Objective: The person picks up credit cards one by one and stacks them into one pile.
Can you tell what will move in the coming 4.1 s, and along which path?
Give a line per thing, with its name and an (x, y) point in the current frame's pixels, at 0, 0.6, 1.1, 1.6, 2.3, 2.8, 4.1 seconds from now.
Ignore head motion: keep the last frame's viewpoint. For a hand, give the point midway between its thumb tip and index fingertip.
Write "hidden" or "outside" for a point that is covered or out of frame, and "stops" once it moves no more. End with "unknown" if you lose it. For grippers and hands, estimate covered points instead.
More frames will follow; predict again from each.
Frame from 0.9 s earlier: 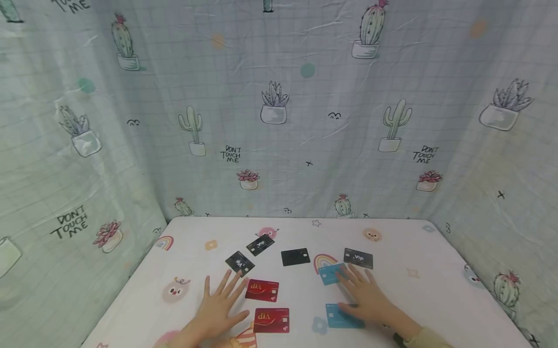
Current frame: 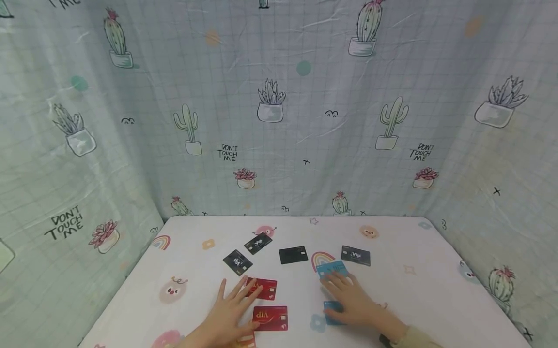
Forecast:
left hand: (259, 307) (262, 320) (260, 325) (261, 324) stops
right hand: (320, 296) (308, 305) (294, 316) (285, 324) (277, 326) stops

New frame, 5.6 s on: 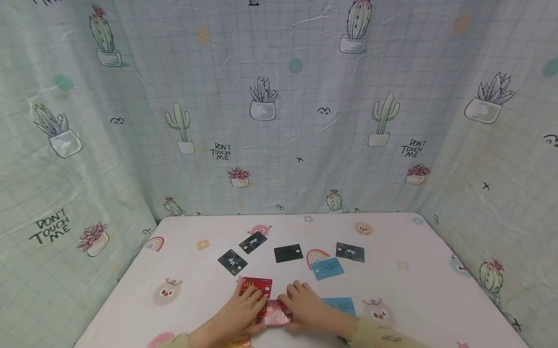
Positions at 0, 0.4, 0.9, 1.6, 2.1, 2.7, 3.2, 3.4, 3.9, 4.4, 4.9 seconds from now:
red VIP credit card: (275, 312) (279, 310) (286, 308) (293, 297) (293, 289) (292, 284) (292, 281) stops
left hand: (267, 315) (271, 313) (278, 311) (284, 299) (284, 291) (284, 286) (284, 283) stops
right hand: (278, 318) (282, 315) (290, 312) (297, 301) (297, 292) (297, 286) stops

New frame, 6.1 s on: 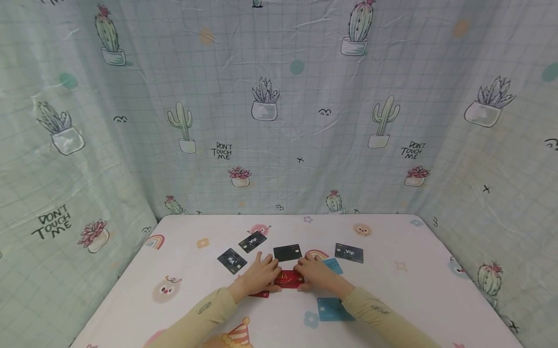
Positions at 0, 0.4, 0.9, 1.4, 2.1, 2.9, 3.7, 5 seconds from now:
left hand: (280, 281) (279, 281) (279, 278) (274, 262) (277, 253) (281, 256) stops
right hand: (293, 282) (294, 281) (296, 275) (302, 261) (298, 249) (294, 252) stops

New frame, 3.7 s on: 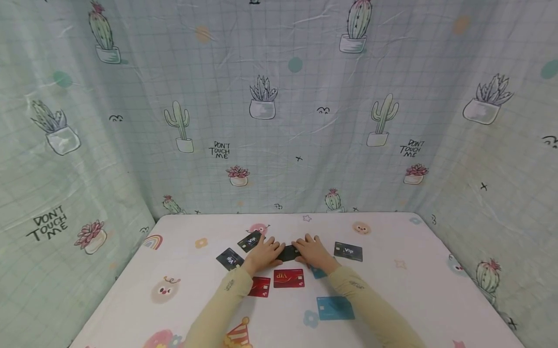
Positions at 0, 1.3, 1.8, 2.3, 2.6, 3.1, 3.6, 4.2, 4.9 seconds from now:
plain black credit card: (288, 252) (288, 252) (287, 252) (287, 252) (288, 253) (289, 253) (290, 256) (290, 263) (291, 269)
left hand: (282, 255) (281, 253) (281, 253) (281, 253) (281, 253) (279, 255) (280, 258) (280, 264) (278, 272)
right hand: (292, 252) (293, 252) (291, 251) (290, 252) (290, 253) (292, 254) (294, 257) (297, 265) (299, 271)

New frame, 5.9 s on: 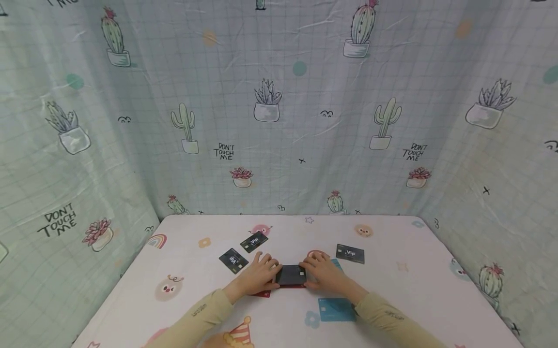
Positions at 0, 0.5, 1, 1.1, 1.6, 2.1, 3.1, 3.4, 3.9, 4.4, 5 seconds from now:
left hand: (279, 278) (279, 280) (279, 282) (279, 282) (278, 282) (278, 282) (280, 282) (281, 283) (289, 294) (300, 306) (319, 314)
right hand: (300, 276) (300, 278) (300, 281) (300, 281) (299, 281) (300, 281) (303, 280) (307, 279) (313, 284) (326, 293) (341, 302)

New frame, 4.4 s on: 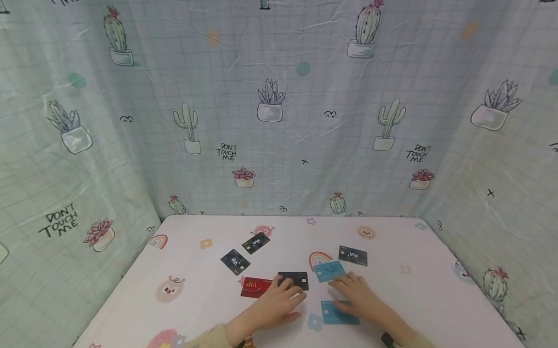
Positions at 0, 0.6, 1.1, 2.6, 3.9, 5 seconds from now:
left hand: (303, 308) (322, 317) (326, 317) (326, 316) (328, 315) (317, 313)
right hand: (329, 296) (344, 305) (348, 312) (347, 316) (343, 317) (333, 313)

